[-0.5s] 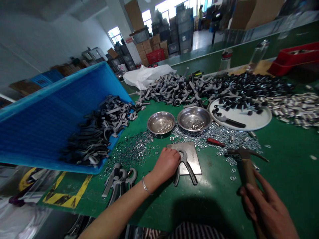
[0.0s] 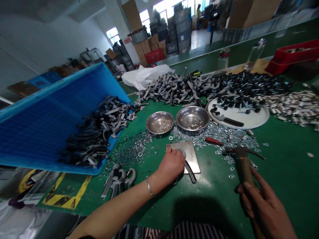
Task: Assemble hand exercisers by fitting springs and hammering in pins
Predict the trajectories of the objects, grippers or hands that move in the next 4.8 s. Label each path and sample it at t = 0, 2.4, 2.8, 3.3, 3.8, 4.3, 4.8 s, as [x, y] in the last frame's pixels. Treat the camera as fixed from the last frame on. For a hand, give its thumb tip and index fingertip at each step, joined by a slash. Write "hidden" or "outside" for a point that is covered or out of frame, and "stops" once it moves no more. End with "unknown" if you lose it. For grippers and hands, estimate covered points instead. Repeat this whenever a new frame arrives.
wooden-handled claw hammer: [245, 173] [207, 161] [207, 161] [206, 161] [196, 153] [185, 151] [194, 153]
grey and black hand exerciser: [186, 165] [180, 164] [181, 163] [182, 163] [180, 164] [182, 165] [163, 171]
left hand: [182, 159]/[180, 160] [160, 124]/[161, 125] [174, 148]/[175, 150] [174, 148]/[174, 150] [170, 152]/[171, 149] [172, 163]/[170, 162] [154, 167]/[153, 165]
right hand: [245, 182]/[250, 168] [208, 168]/[212, 160] [209, 170]/[211, 160] [208, 169]/[210, 159] [204, 165]/[198, 149] [195, 161]/[186, 147] unknown

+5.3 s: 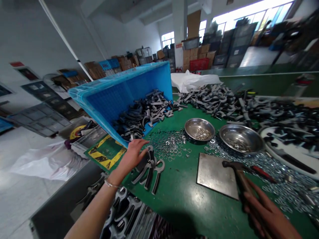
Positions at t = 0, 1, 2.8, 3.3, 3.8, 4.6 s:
wooden-handled claw hammer: [244, 183] [254, 182] stops
grey and black hand exerciser: [81, 170] hidden hidden hidden [234, 202] [195, 174]
steel coil spring: hidden hidden hidden hidden [226, 189] [193, 167]
left hand: [150, 150]/[152, 145] [200, 162]/[197, 161] unknown
right hand: [246, 192]/[247, 181] outside unknown

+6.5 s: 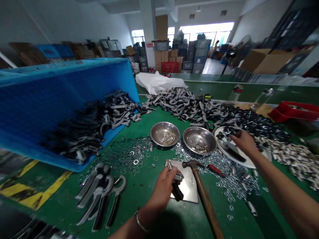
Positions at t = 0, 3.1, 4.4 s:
grey and black hand exerciser: [176, 184] hidden [175, 214]
steel coil spring: [169, 165] hidden [176, 201]

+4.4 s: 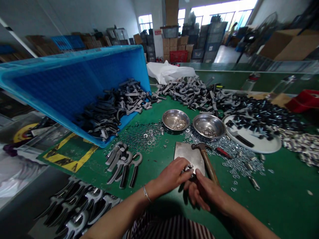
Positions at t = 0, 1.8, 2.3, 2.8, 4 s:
wooden-handled claw hammer: [209, 165] [209, 165] [209, 165] [210, 158] [211, 152]
grey and black hand exerciser: [189, 175] hidden hidden [186, 156] [186, 155]
steel coil spring: [189, 167] hidden hidden [193, 153] [194, 153]

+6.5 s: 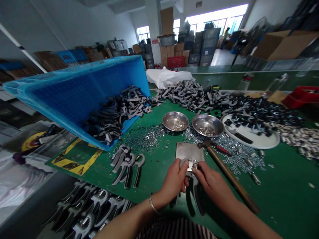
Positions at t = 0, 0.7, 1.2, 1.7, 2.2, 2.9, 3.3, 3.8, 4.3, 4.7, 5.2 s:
wooden-handled claw hammer: [223, 170] [223, 170] [223, 170] [223, 170] [223, 170] [223, 170] [226, 170] [218, 158] [219, 158] [217, 160] [216, 157]
grey and black hand exerciser: [191, 178] [196, 191] [191, 162] [191, 152] [190, 157] [191, 160] stops
steel coil spring: [194, 165] [196, 160] [197, 157] [196, 155] hidden hidden hidden hidden hidden hidden hidden
grey hooked exerciser handle: [196, 186] [199, 194] hidden hidden hidden hidden hidden hidden hidden hidden hidden
left hand: [189, 162]/[188, 168] [195, 179]/[191, 178] [202, 144]/[196, 146] [207, 125]/[207, 127] [193, 142]/[192, 143] [191, 150]/[189, 151] [194, 152]/[192, 153] [194, 152]/[192, 153] [193, 151]/[192, 153] [195, 153]/[193, 154] [191, 161]/[191, 139]
right hand: [195, 169]/[195, 171] [196, 180]/[192, 181] [215, 132]/[213, 134] [207, 127]/[208, 124] [209, 144]/[208, 148] [199, 150]/[197, 153] [213, 156]/[217, 156] [218, 159]/[220, 164] [219, 158]/[219, 164] [218, 161]/[219, 169] [216, 159]/[216, 166]

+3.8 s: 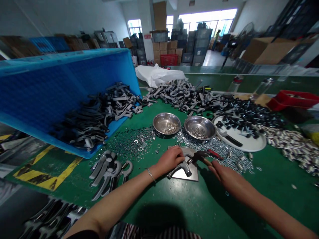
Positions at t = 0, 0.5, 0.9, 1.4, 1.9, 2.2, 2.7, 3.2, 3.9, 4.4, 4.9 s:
wooden-handled claw hammer: [210, 165] [211, 164] [209, 167] [208, 164] [226, 182] [226, 182] [226, 182] [226, 182] [226, 182] [226, 182] hidden
red-handled screwdriver: [214, 154] [214, 154] [214, 154] [214, 154] [212, 152] [218, 145] [195, 146] [184, 142] [187, 156] [199, 144] hidden
black-knobbed adjusting screw: [189, 173] [189, 174] [189, 173] [189, 174] hidden hidden hidden hidden hidden hidden [171, 160]
grey hooked exerciser handle: hidden hidden hidden hidden [194, 173] [191, 172] [189, 173] [189, 173] [188, 171] [188, 169] [189, 171]
left hand: [185, 158]/[183, 160] [184, 157]/[183, 159] [186, 159]/[185, 161] [183, 168]/[183, 145] [179, 166]/[176, 157] [182, 170]/[180, 161] [179, 166]/[176, 159] [180, 166]/[177, 159] [180, 166]/[176, 159] [178, 152]/[175, 147] [166, 126]/[165, 127]
right hand: [210, 167]/[212, 171] [211, 166]/[211, 172] [210, 169]/[211, 177] [208, 166]/[207, 174] [216, 155]/[219, 157] [211, 148]/[213, 149] [188, 147]/[191, 150] [181, 144]/[182, 148] [183, 156]/[186, 155] [201, 148]/[202, 148] [168, 128]/[170, 126]

